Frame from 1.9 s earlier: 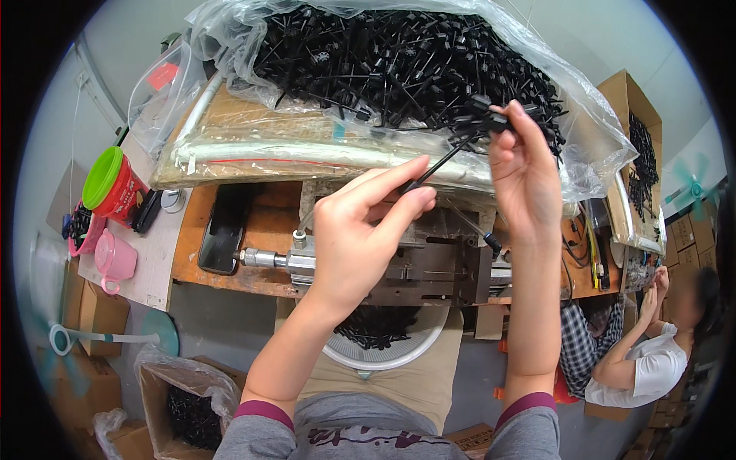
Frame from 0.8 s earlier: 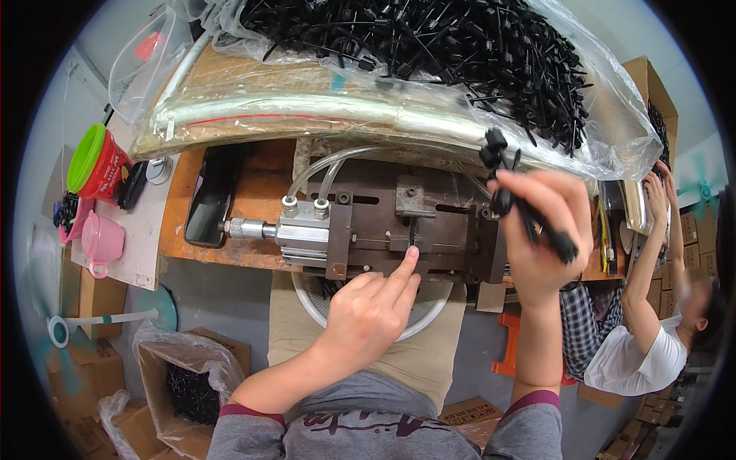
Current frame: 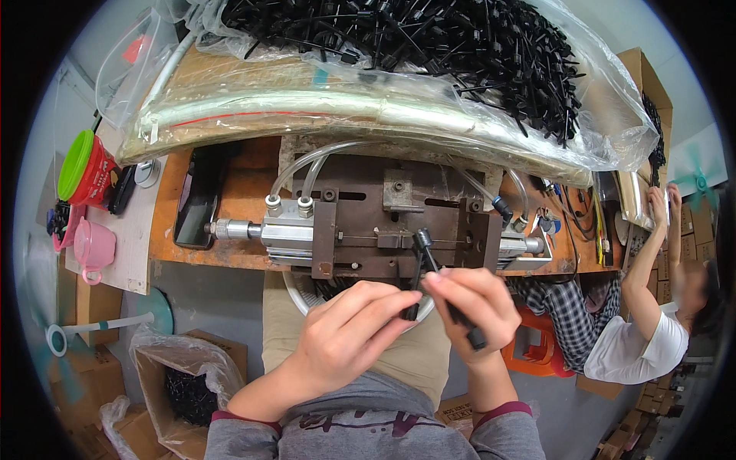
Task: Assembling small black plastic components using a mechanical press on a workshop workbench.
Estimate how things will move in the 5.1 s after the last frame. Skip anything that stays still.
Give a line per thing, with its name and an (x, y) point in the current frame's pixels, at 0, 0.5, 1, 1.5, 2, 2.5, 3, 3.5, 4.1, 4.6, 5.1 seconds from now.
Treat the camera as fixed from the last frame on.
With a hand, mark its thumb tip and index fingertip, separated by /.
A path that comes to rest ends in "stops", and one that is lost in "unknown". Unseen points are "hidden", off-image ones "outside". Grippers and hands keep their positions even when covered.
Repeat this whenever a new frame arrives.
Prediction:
bunch of black plastic stems: (449, 292) (495, 271) (479, 298) (483, 296) (482, 294) (479, 299) (488, 291) (486, 293) (485, 287) hidden hidden
black plastic stem with cap: (416, 285) (401, 243) (399, 248) hidden hidden hidden hidden hidden hidden hidden hidden
black plastic stem with cap: hidden hidden (457, 307) (424, 285) (400, 241) (399, 240) hidden hidden hidden hidden hidden
black plastic stem with cap: hidden hidden hidden hidden hidden hidden (423, 281) (401, 241) hidden hidden hidden
black plastic stem with cap: hidden hidden hidden hidden hidden hidden hidden hidden (459, 315) (411, 266) (401, 240)
black plastic stem with cap: hidden hidden hidden hidden hidden hidden hidden hidden (482, 285) (522, 268) (499, 289)
left hand: (405, 323)/(412, 296) (393, 298)/(399, 280) (419, 328)/(432, 299) (397, 336)/(415, 310) (391, 299)/(396, 278) (391, 297)/(395, 278) (404, 340)/(410, 318) (396, 297)/(398, 278) (418, 353)/(436, 334) (406, 328)/(408, 302) (395, 296)/(398, 279)
right hand: (431, 298)/(435, 275) (490, 271)/(490, 262) (473, 291)/(470, 287) (481, 285)/(476, 267) (479, 293)/(475, 288) (473, 294)/(474, 292) (484, 285)/(478, 270) (483, 294)/(480, 282) (483, 286)/(464, 288) (560, 282)/(524, 242) (481, 346)/(509, 299)

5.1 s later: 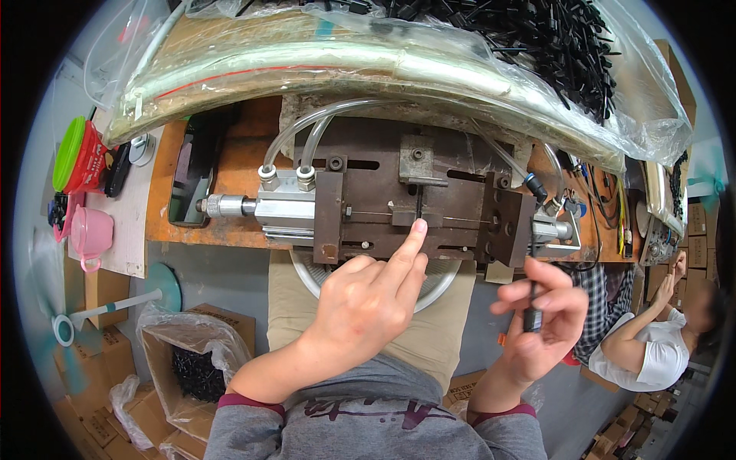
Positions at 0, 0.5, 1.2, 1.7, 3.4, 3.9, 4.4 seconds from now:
black plastic stem with cap: (419, 216) (404, 263) hidden hidden hidden hidden hidden
black plastic stem with cap: (534, 287) (429, 240) (419, 232) hidden hidden hidden hidden
left hand: (410, 279)/(413, 261) (390, 323)/(396, 303) (401, 349)/(416, 311) (403, 348)/(418, 317) (344, 299)/(325, 273) (344, 303)/(323, 274) (340, 311)/(320, 283)
right hand: (505, 348)/(539, 295) (430, 288)/(433, 270) (450, 202)/(470, 177) outside unknown

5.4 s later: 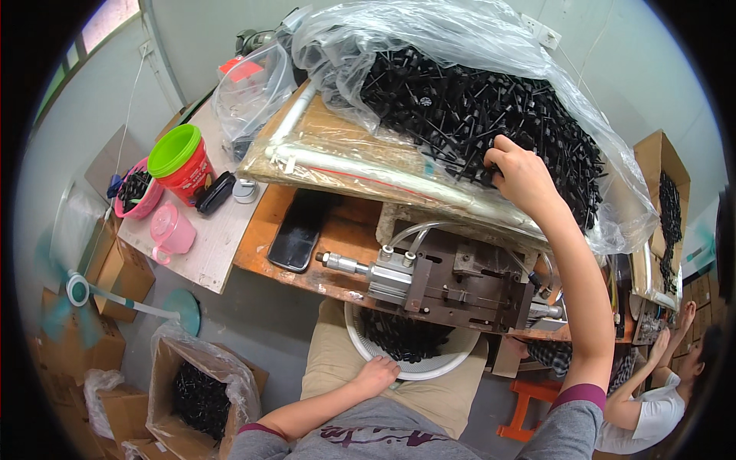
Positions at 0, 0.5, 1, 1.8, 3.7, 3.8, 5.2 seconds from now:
bunch of black plastic stems: (493, 170) (547, 157) (568, 163) (586, 165) (430, 339) (429, 339) (413, 340)
left hand: (389, 378)/(395, 371) (388, 380)/(394, 374) (396, 386)/(406, 370) (437, 366)/(453, 343) (431, 331)/(446, 330) (430, 331)/(445, 329) (418, 333)/(426, 342)
right hand: (499, 177)/(492, 165) (529, 160)/(533, 152) (548, 159)/(552, 160) (573, 156)/(572, 146) (450, 360)/(452, 339) (449, 361)/(450, 340) (452, 340)/(453, 325)

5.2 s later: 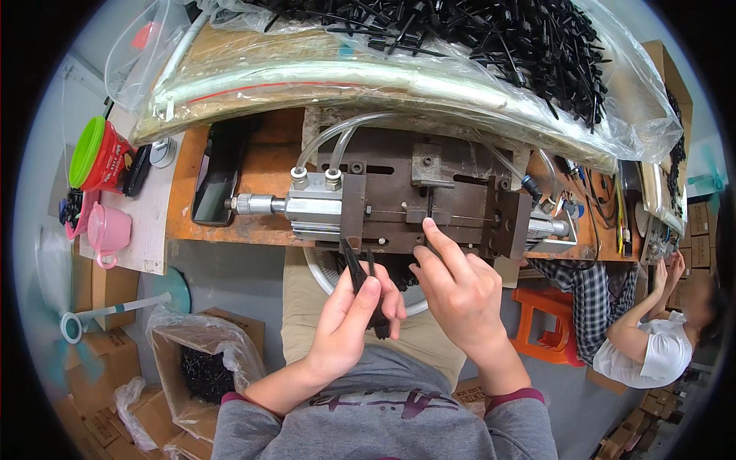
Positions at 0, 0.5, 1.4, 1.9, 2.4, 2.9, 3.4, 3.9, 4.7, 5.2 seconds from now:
bunch of black plastic stems: (366, 287) (369, 281) (356, 276) (356, 282) (354, 275) (369, 271) hidden hidden hidden hidden
black plastic stem with cap: hidden hidden hidden (448, 242) (428, 211) (426, 245) hidden hidden hidden hidden
black plastic stem with cap: hidden hidden hidden hidden hidden (376, 269) (390, 300) (395, 320) stops
black plastic stem with cap: hidden hidden hidden hidden hidden (365, 269) (334, 276) (318, 302) (329, 292) (333, 294)
left hand: (370, 278)/(386, 286) (370, 267)/(390, 281) (365, 270)/(388, 247) (373, 277)/(395, 252) (356, 268)/(388, 267) (383, 276)/(414, 265) (374, 264)/(392, 262) (367, 278)/(386, 279) (382, 278)/(398, 278) (385, 281)/(401, 282)
right hand: (428, 273)/(425, 253) (413, 327)/(401, 310) (432, 266)/(431, 250) (438, 286)/(451, 269) (431, 271)/(429, 251) (394, 325)/(388, 307) (392, 350)/(393, 332) (404, 374)/(407, 353) (399, 365)/(401, 346) (396, 362)/(400, 342)

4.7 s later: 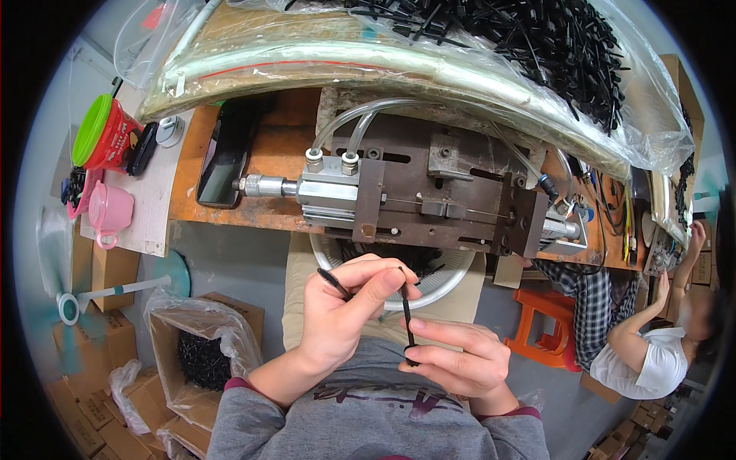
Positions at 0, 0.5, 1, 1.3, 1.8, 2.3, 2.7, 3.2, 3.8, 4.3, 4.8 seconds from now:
black plastic stem with cap: (407, 316) (409, 315) (410, 309) (410, 311) (410, 311) (410, 311) (441, 272) (442, 209) (444, 225) hidden hidden
black plastic stem with cap: (338, 286) (343, 289) (342, 281) (341, 290) (340, 293) (342, 294) (356, 283) (394, 259) (428, 300) (451, 302) (450, 308)
left hand: (395, 275)/(411, 276) (398, 278)/(413, 280) (397, 274)/(415, 275) (400, 281)/(415, 279) (398, 276)/(413, 284) (400, 280)/(414, 282) (410, 297)/(414, 277) (391, 305)/(386, 229) (409, 354)/(418, 330) (410, 369)/(420, 351) (415, 368)/(426, 348)
right hand: (405, 365)/(409, 346) (402, 362)/(408, 341) (400, 359)/(410, 339) (403, 356)/(408, 337) (404, 356)/(409, 337) (403, 354)/(409, 337) (429, 320)/(438, 302) (437, 265)/(438, 249) (456, 261)/(433, 259) (499, 250)/(472, 252) (482, 268)/(454, 274)

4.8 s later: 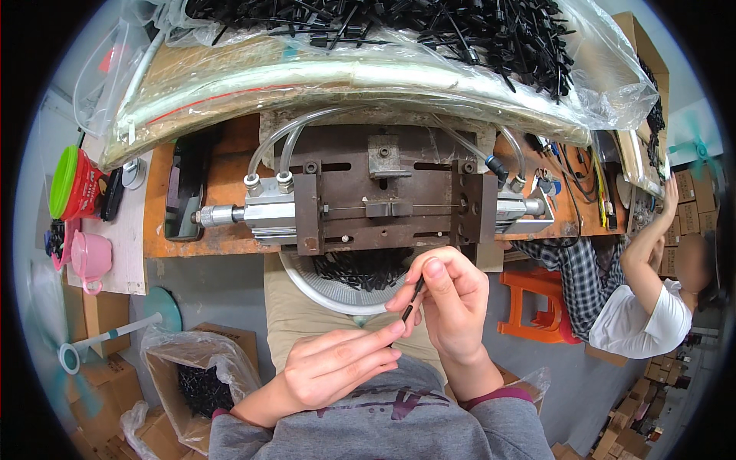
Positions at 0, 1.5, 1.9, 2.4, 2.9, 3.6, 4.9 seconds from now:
black plastic stem with cap: (409, 306) (406, 304) (411, 302) (413, 301) (405, 271) (391, 210) (384, 296)
left hand: (389, 369)/(393, 349) (388, 364)/(392, 343) (389, 364)/(392, 344) (392, 349)/(395, 334) (395, 325)/(393, 307) (390, 266)/(391, 249) (380, 324)/(377, 312)
right hand: (434, 262)/(407, 272) (419, 277)/(398, 276) (401, 298)/(408, 281) (418, 289)/(419, 276) (411, 268)/(426, 229) (476, 242)/(478, 226) (410, 39)/(403, 31)

